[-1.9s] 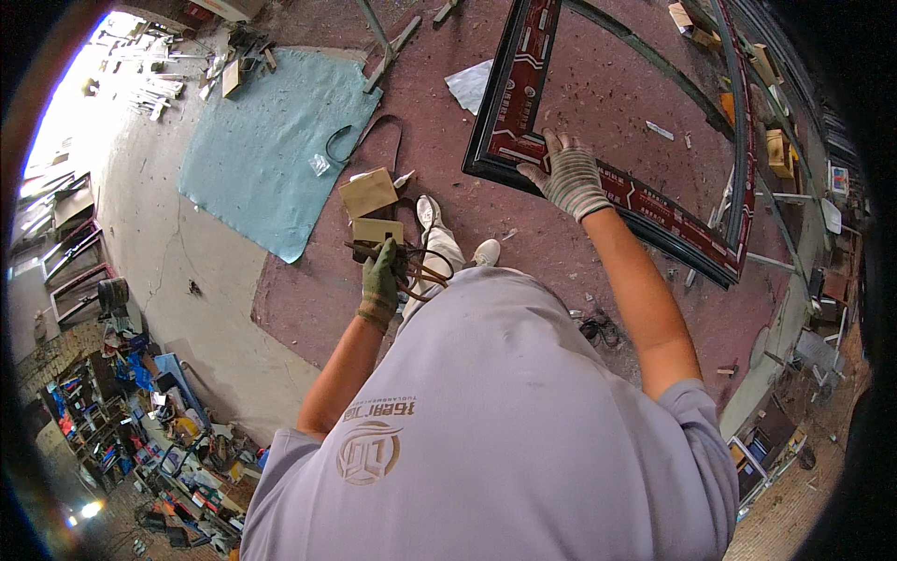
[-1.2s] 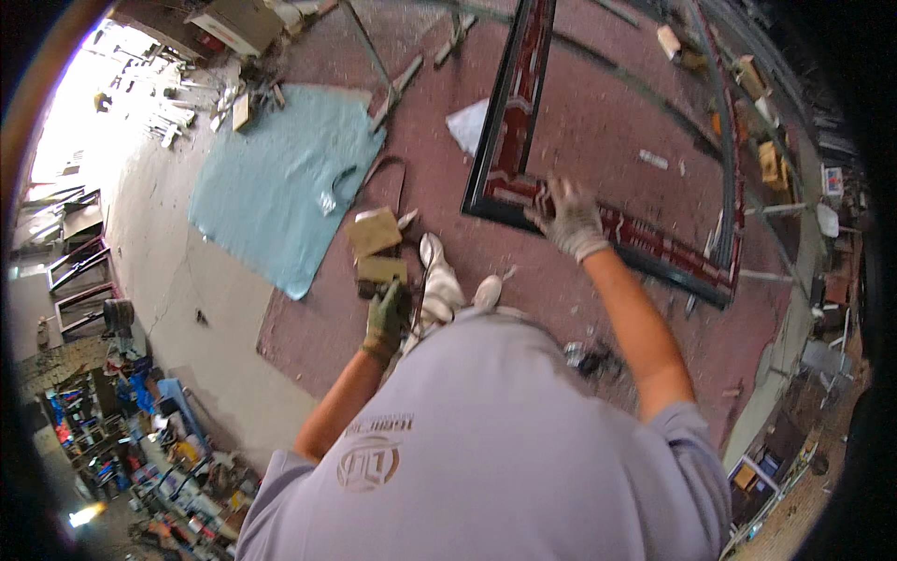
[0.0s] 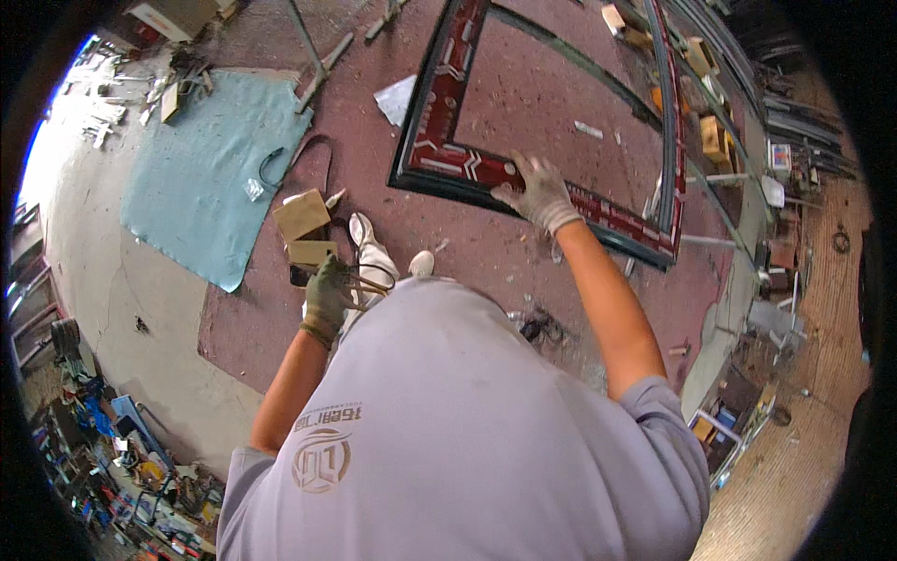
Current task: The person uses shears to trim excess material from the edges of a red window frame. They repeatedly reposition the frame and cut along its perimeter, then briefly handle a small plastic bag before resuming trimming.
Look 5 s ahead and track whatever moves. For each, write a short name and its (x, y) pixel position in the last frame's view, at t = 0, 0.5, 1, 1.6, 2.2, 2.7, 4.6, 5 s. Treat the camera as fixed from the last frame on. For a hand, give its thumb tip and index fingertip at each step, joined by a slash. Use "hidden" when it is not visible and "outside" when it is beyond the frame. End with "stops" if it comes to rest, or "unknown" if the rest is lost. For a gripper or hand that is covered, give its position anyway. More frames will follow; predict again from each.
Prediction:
large loop-handled shears: (345, 280) (341, 275) (343, 279) (343, 280) (338, 293) (328, 296) (293, 227) (336, 260)
black rubber seal strip: (371, 268) (370, 263) (367, 266) (367, 267) (360, 275) (346, 284) (332, 211) (352, 226)
left hand: (330, 257)/(338, 264) (331, 253)/(337, 256) (330, 254)/(338, 261) (329, 255)/(337, 259) (321, 265)/(333, 269) (302, 278)/(317, 275) (279, 207)/(287, 214) (308, 237)/(327, 235)
right hand: (498, 193)/(518, 151) (484, 190)/(514, 151) (469, 186)/(499, 147) (466, 183)/(495, 145) (483, 189)/(507, 148) (499, 194)/(523, 154) (503, 208)/(529, 167) (494, 204)/(516, 167)

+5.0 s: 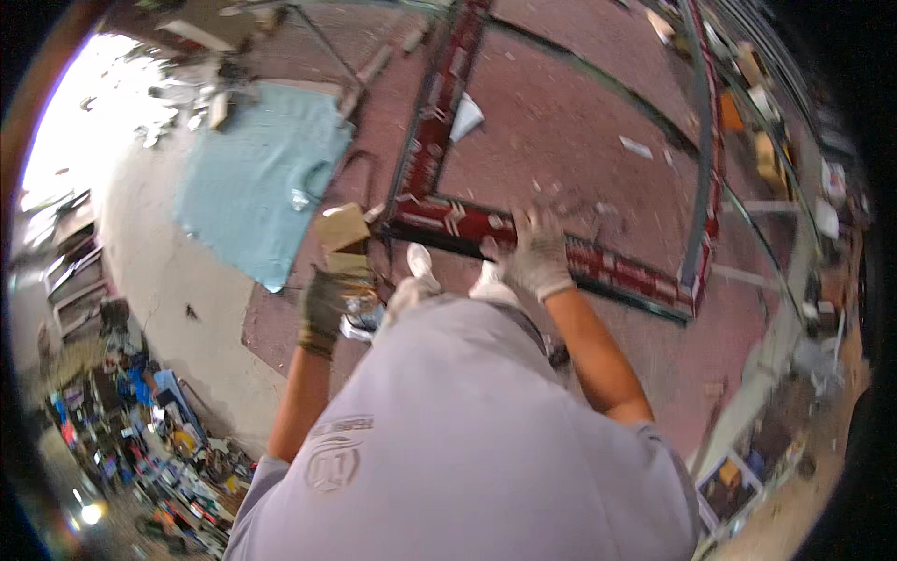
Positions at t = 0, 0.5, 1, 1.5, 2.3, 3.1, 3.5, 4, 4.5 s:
red window frame: (577, 133) (573, 97) (578, 79) (568, 88) (580, 106) (580, 142) (582, 142) (578, 139) (577, 146)
large loop-handled shears: (341, 296) (369, 305) (362, 326) (364, 342) (365, 357) (362, 354) (365, 355) (366, 352) (374, 345)
black rubber seal strip: (359, 263) (387, 287) (374, 309) (378, 325) (384, 340) (383, 336) (388, 336) (383, 336) hidden
left hand: (316, 274)/(333, 273) (350, 285)/(362, 288) (343, 311)/(351, 310) (346, 324)/(354, 328) (344, 345)/(363, 336) (344, 337)/(357, 338) (348, 338)/(360, 338) (348, 335)/(356, 343) (353, 327)/(361, 332)
right hand: (490, 250)/(519, 209) (499, 240)/(526, 195) (522, 232)/(548, 190) (529, 235)/(551, 195) (534, 246)/(557, 205) (551, 252)/(579, 209) (560, 256)/(587, 215) (589, 263)/(615, 225) (584, 266)/(607, 230)

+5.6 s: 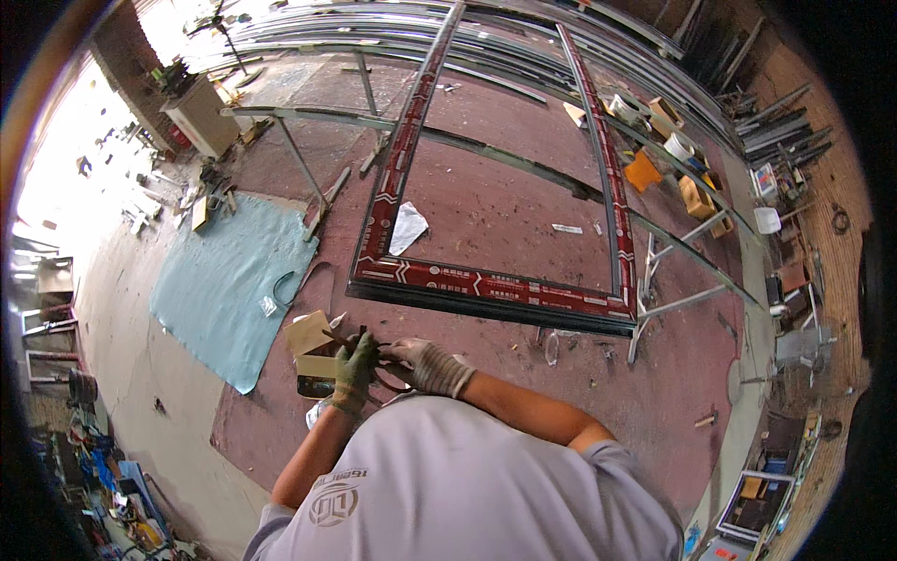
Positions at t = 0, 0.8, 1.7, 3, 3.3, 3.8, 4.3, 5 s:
red window frame: (502, 168) (502, 168) (502, 168) (502, 168) (502, 168) (507, 169) (494, 175) (410, 148)
large loop-handled shears: (369, 358) (404, 348) (601, 297) (660, 328) (706, 330) (703, 351) (699, 342) (666, 288)
black rubber seal strip: (364, 339) (406, 333) (571, 307) (623, 326) (639, 318) (653, 357) (648, 353) (632, 315)
left hand: (365, 334)/(370, 341) (417, 339)/(420, 340) (571, 317)/(571, 321) (595, 338)/(592, 340) (579, 338)/(577, 337) (612, 318)/(600, 293) (560, 334)/(550, 317) (382, 308)/(361, 297)
right hand: (389, 371)/(383, 357) (417, 373)/(413, 357) (577, 308)/(568, 305) (641, 326)/(637, 316) (688, 325)/(691, 312) (678, 352)/(690, 339) (690, 334)/(685, 340) (652, 282)/(649, 296)

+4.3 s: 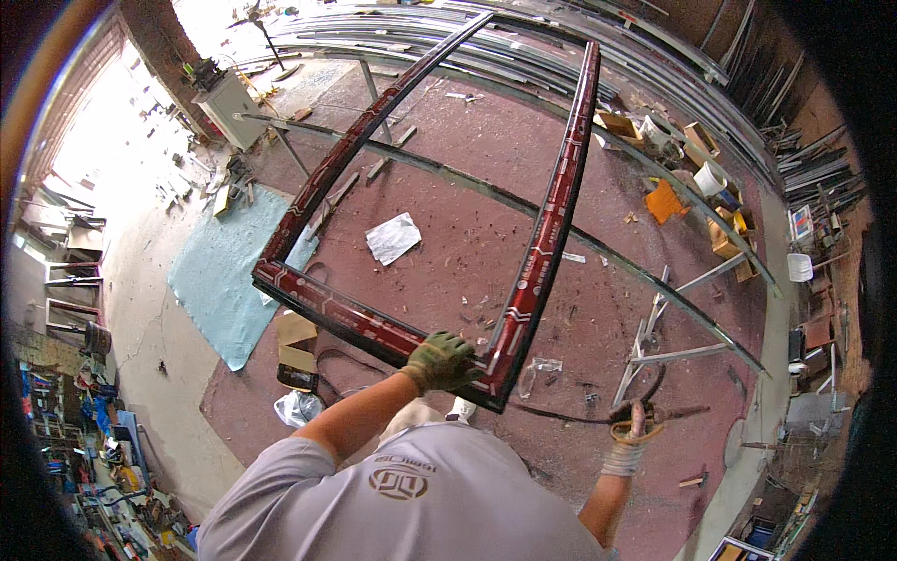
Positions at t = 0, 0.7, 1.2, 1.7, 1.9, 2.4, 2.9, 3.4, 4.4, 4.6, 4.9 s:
red window frame: (455, 196) (387, 163) (424, 157) (417, 159) (421, 162) (433, 151) (441, 163) (460, 188) (515, 163) (548, 183) (562, 195)
large loop-handled shears: (650, 418) (611, 348) (594, 259) (546, 178) (534, 147) (515, 135) (535, 150) (578, 201) (537, 186) (524, 185) (522, 179)
black rubber seal strip: (582, 418) (559, 372) (530, 297) (517, 203) (522, 195) (523, 151) (541, 151) (581, 192) (534, 205) (523, 208) (506, 214)
left hand: (475, 376)/(470, 356) (313, 319)/(300, 306) (344, 296)/(323, 277) (398, 256)/(378, 236) (400, 263)/(376, 241) (396, 285)/(367, 258) (383, 298)/(362, 275) (366, 266)/(362, 253) (390, 158)/(394, 141) (408, 173)/(415, 149) (393, 177)/(400, 153)
right hand: (641, 407)/(634, 412) (592, 338)/(587, 353) (541, 269)/(539, 255) (526, 177)/(535, 184) (526, 153)/(533, 151) (519, 140)/(523, 138) (537, 154)/(544, 154) (580, 208)/(585, 208) (530, 191)/(538, 193) (520, 188)/(526, 194) (518, 187)/(526, 188)

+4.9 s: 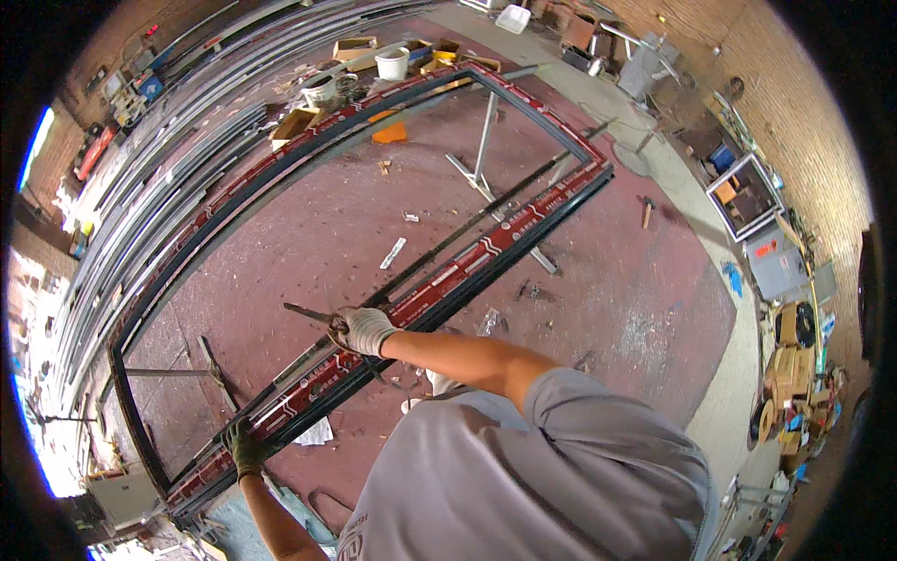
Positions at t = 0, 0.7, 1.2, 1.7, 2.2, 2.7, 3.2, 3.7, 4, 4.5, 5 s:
red window frame: (343, 245) (411, 195) (411, 195) (411, 195) (411, 195) (411, 195) (411, 195) (415, 217) (412, 214) (409, 218) (419, 226)
large loop-handled shears: (331, 321) (423, 324) (566, 300) (603, 288) (608, 220) (625, 188) (647, 161) (638, 168) (634, 174) (623, 177) (622, 177)
black rubber seal strip: (364, 359) (412, 367) (472, 289) (593, 269) (592, 194) (611, 168) (608, 155) (529, 187) stops
left hand: (270, 436)/(244, 417) (421, 380)/(424, 379) (488, 291)/(492, 290) (608, 284)/(603, 284) (607, 203)/(606, 205) (627, 175)/(627, 180) (618, 158)/(615, 159) (540, 185)/(536, 191) stops
right hand: (339, 332)/(341, 320) (414, 352)/(416, 348) (584, 309)/(540, 320) (622, 297)/(583, 306) (622, 244)/(611, 233) (627, 189)/(614, 187) (651, 155)/(638, 158) (638, 163)/(625, 166) (626, 172)/(628, 183) (615, 175)/(618, 185) (614, 176)/(616, 183)

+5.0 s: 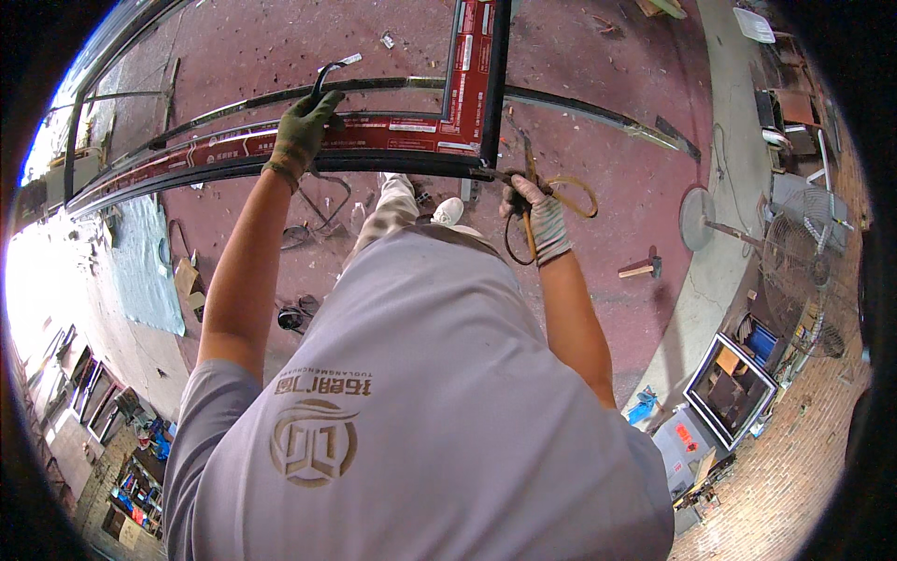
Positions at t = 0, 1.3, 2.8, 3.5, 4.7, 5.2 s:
red window frame: (280, 63) (304, 46) (318, 33) (314, 29) (317, 31) (326, 39)
large loop-handled shears: (530, 192) (473, 214) (461, 208) (459, 204) (490, 375) (502, 283)
black rubber seal strip: (317, 93) (386, 120) (389, 117) (386, 115) (387, 110) (393, 119)
left hand: (335, 94)/(340, 97) (388, 140)/(390, 104) (383, 134)/(392, 104) (384, 134)/(392, 105) (385, 130)/(395, 98) (387, 133)/(396, 106)
right hand: (517, 177)/(509, 188) (474, 198)/(465, 193) (475, 192)/(463, 177) (479, 194)/(465, 175) (500, 360)/(499, 355) (521, 282)/(510, 268)

